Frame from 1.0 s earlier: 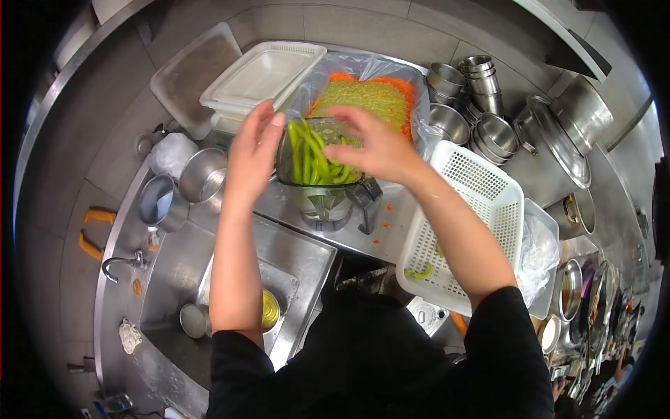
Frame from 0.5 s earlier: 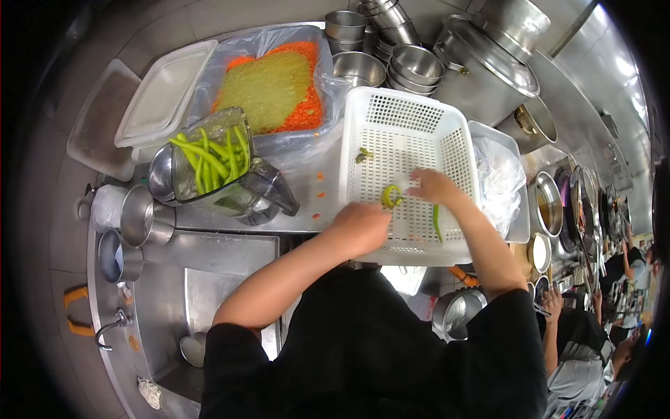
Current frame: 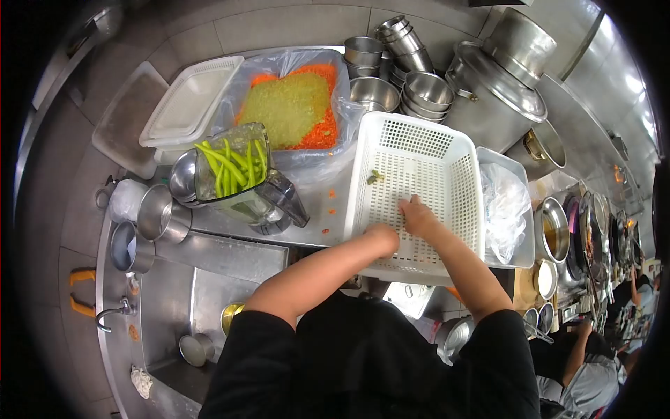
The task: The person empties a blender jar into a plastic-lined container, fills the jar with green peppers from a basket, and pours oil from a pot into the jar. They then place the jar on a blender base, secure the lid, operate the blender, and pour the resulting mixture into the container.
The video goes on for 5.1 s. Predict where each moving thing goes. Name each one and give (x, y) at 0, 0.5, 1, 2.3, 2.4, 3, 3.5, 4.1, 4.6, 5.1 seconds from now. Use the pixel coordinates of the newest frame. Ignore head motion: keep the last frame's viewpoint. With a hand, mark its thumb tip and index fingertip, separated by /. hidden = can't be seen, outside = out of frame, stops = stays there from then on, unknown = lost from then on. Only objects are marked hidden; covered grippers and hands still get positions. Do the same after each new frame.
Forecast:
clear blender jar of green peppers: (243, 178) (243, 178) (243, 178) (224, 198) (219, 205) (224, 209) stops
white perforated plastic basket: (417, 194) (417, 194) (417, 194) (417, 194) (417, 194) (417, 194) (417, 194) (410, 207) (410, 219) (410, 219)
curved green pepper: (348, 236) (357, 212) (367, 190) hidden hidden hidden hidden hidden hidden hidden
slender green pepper: (369, 209) (388, 190) (407, 171) hidden hidden hidden hidden hidden hidden hidden
small pepper stem scraps: (374, 177) (374, 177) (374, 177) (374, 177) (374, 177) (379, 165) (265, 316) (301, 383) outside hidden
left hand: (379, 250)/(383, 245) (367, 246)/(365, 242) (355, 204)/(359, 191) (184, 190)/(184, 170) (177, 198)/(173, 178) (161, 267)/(158, 261) (246, 297)/(268, 292) (284, 374)/(296, 370) outside outside
right hand: (408, 220)/(404, 210) (434, 241)/(435, 231) (412, 178)/(418, 163) (279, 210)/(282, 179) (309, 191)/(304, 173) (379, 165)/(380, 160) (285, 312)/(261, 307) (469, 243)/(481, 251) (381, 382)/(366, 373) outside

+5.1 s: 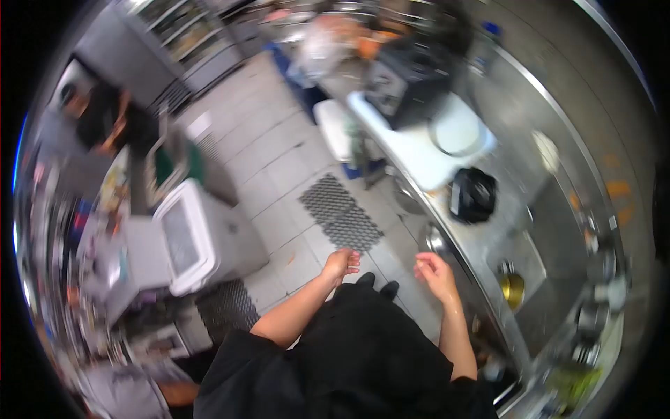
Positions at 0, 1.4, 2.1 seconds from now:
left hand: (352, 249)/(356, 251) (369, 258)/(363, 260) (483, 356)/(480, 352)
right hand: (419, 262)/(418, 256) (481, 393)/(481, 393) outside

